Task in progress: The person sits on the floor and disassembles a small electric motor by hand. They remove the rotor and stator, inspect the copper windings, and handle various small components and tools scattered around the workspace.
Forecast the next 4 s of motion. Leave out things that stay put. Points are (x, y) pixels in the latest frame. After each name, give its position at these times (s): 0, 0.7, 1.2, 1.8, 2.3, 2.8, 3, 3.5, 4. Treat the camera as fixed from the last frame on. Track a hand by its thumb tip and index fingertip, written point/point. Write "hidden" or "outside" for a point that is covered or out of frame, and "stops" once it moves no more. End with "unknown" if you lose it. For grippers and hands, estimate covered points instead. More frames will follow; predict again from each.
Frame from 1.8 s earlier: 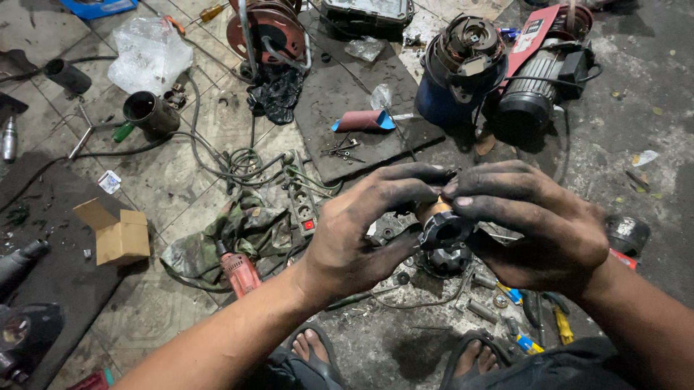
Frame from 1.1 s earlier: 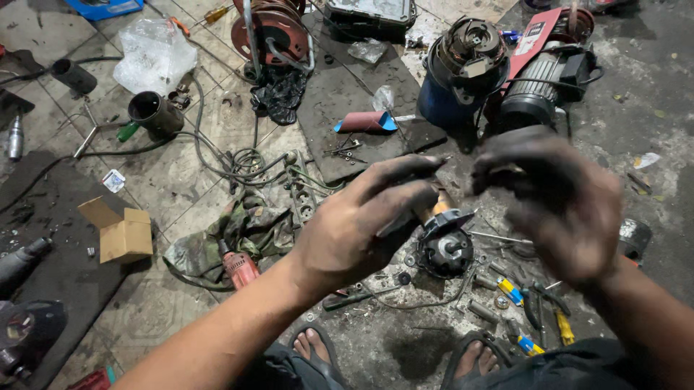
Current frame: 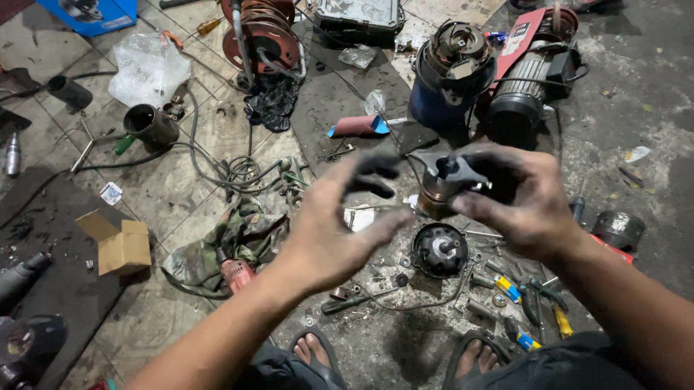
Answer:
copper slip ring with dark star-shaped flange: (446, 180) (528, 137) (639, 186) outside (498, 163) (423, 216) (417, 214) (420, 208) (423, 211)
small black ring-shaped part: hidden hidden hidden hidden (435, 219) (402, 198) hidden hidden hidden
left hand: (403, 220)/(391, 153) (410, 310)/(432, 290) outside outside (439, 253)/(449, 201) (403, 222)/(410, 174) (403, 218)/(413, 174) (402, 223)/(403, 182) (407, 223)/(410, 188)
right hand: (458, 206)/(452, 169) (548, 160)/(540, 130) (691, 212)/(677, 181) outside (506, 201)/(508, 146) (436, 235)/(434, 199) (436, 230)/(422, 191) (437, 216)/(426, 183) (440, 219)/(429, 186)

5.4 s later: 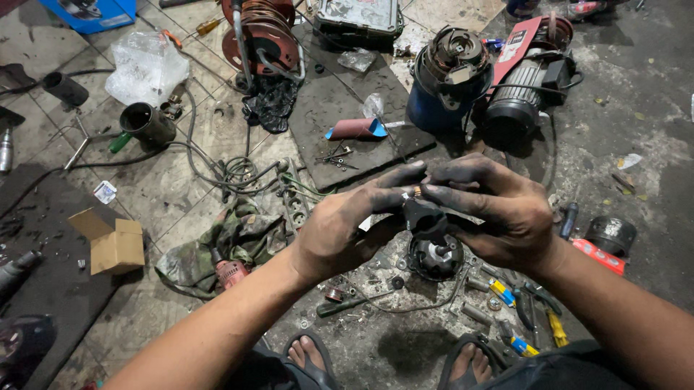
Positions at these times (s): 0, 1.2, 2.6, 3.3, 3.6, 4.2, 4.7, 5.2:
copper slip ring with dark star-shaped flange: (424, 213) (425, 207) stops
left hand: (407, 225)/(412, 188) (403, 220)/(410, 185) (410, 215)/(411, 178) (407, 219)/(407, 183) (411, 211)/(410, 180) (409, 210)/(406, 178) stops
right hand: (435, 223)/(430, 191) (437, 217)/(436, 182) (440, 212)/(440, 178) (438, 212)/(438, 179) (436, 213)/(436, 179) (435, 210)/(434, 177) (437, 205)/(435, 173) (436, 212)/(434, 176)

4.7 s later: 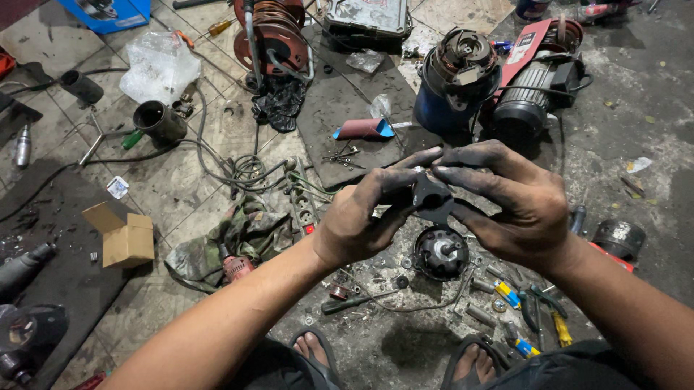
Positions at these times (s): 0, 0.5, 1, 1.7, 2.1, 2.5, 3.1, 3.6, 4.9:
left hand: (415, 206)/(413, 173) (410, 204)/(412, 175) (418, 204)/(413, 172) (416, 200)/(409, 169) (415, 199)/(410, 169) (414, 199)/(411, 168) (412, 193)/(409, 163) stops
right hand: (443, 203)/(441, 171) (441, 209)/(440, 174) (450, 202)/(445, 172) (447, 201)/(442, 164) (443, 200)/(439, 165) (444, 200)/(440, 166) (440, 196)/(439, 161) (439, 197)/(441, 161) (445, 194)/(443, 156)

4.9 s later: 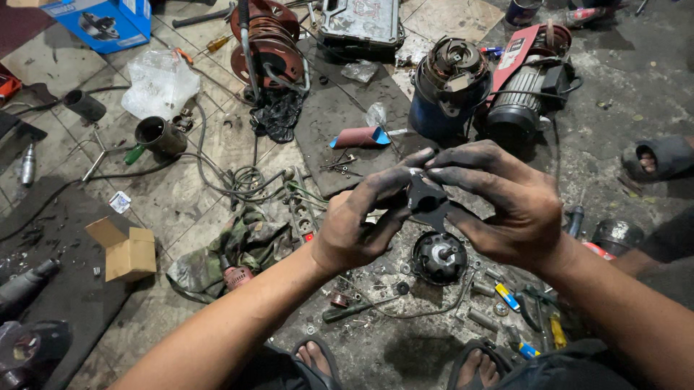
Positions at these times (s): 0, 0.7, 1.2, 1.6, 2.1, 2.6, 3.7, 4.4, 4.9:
copper slip ring with dark star-shaped flange: (426, 198) (423, 198) (423, 197) (422, 194) (422, 194) (411, 187) (406, 181) (419, 168) (425, 170)
left hand: (408, 209)/(404, 172) (405, 207)/(403, 169) (407, 207)/(406, 168) (406, 205)/(406, 166) (405, 206)/(406, 165) (403, 200)/(401, 159) (398, 194)/(398, 152) (408, 185)/(400, 152) (411, 192)/(404, 156)
right hand: (439, 205)/(435, 170) (438, 203)/(436, 171) (438, 205)/(434, 170) (437, 202)/(435, 168) (435, 200)/(433, 169) (424, 193)/(419, 167) (422, 190)/(417, 158) (415, 193)/(415, 159) (413, 194)/(415, 171)

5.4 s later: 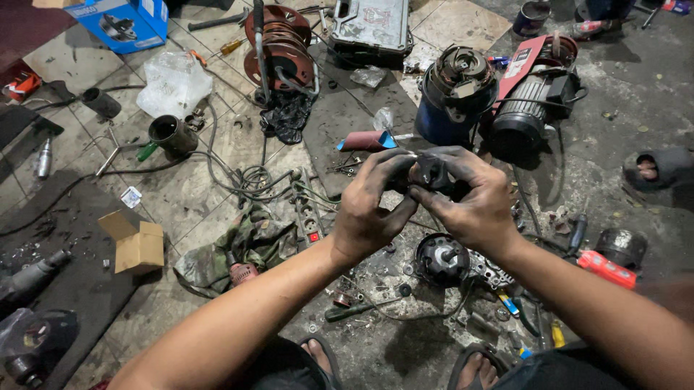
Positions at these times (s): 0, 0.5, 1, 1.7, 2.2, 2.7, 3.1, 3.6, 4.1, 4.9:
copper slip ring with dark star-shaped flange: (429, 171) (425, 179) (419, 211) (421, 183) (418, 196) (421, 204) (422, 206) (426, 209) stops
left hand: (416, 195)/(408, 155) (415, 201)/(407, 157) (408, 220)/(405, 175) (412, 200)/(416, 162) (411, 211)/(415, 174) (409, 221)/(418, 186) (409, 220)/(417, 188) (413, 218)/(422, 188) (416, 217)/(426, 184) (417, 222)/(427, 187)
right hand: (412, 194)/(420, 161) (407, 196)/(426, 155) (413, 241)/(441, 172) (441, 197)/(436, 163) (436, 206)/(427, 178) (439, 215)/(430, 190) (436, 216)/(430, 193) (440, 216)/(435, 193) (447, 213)/(439, 191) (445, 218)/(443, 193)

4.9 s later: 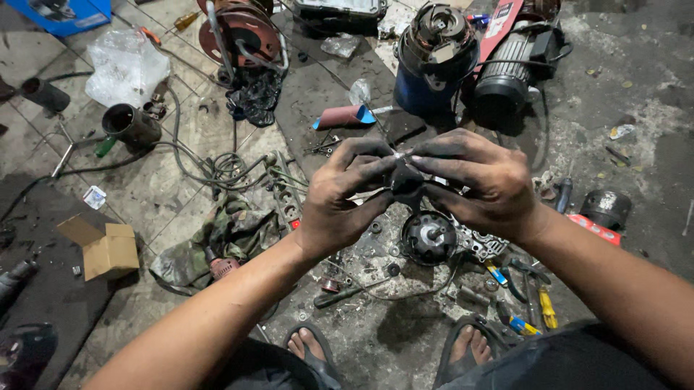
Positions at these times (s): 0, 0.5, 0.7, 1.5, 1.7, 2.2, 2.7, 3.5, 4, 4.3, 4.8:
copper slip ring with dark star-shaped flange: (406, 180) (409, 184) (407, 184) (403, 181) (403, 181) (414, 161) (411, 185) (402, 198) (403, 176) (411, 214) (411, 214)
small black ring-shaped part: hidden hidden hidden hidden hidden (377, 174) (387, 181) (375, 206) (370, 217) (375, 215) (375, 215)
left hand: (393, 198)/(399, 157) (394, 197)/(402, 159) (393, 196)/(400, 158) (391, 195)/(395, 158) (390, 194)/(394, 158) (393, 186)/(391, 154) (413, 201)/(411, 163) (373, 234)/(365, 208) (362, 247)/(362, 221) stops
right hand: (422, 190)/(417, 163) (421, 192)/(418, 163) (420, 191)/(419, 164) (417, 191)/(414, 162) (419, 191)/(413, 162) (420, 179)/(421, 129) (419, 197)/(410, 174) (403, 210)/(409, 201) (402, 192)/(397, 183) (475, 198)/(440, 163) (460, 196)/(461, 169)

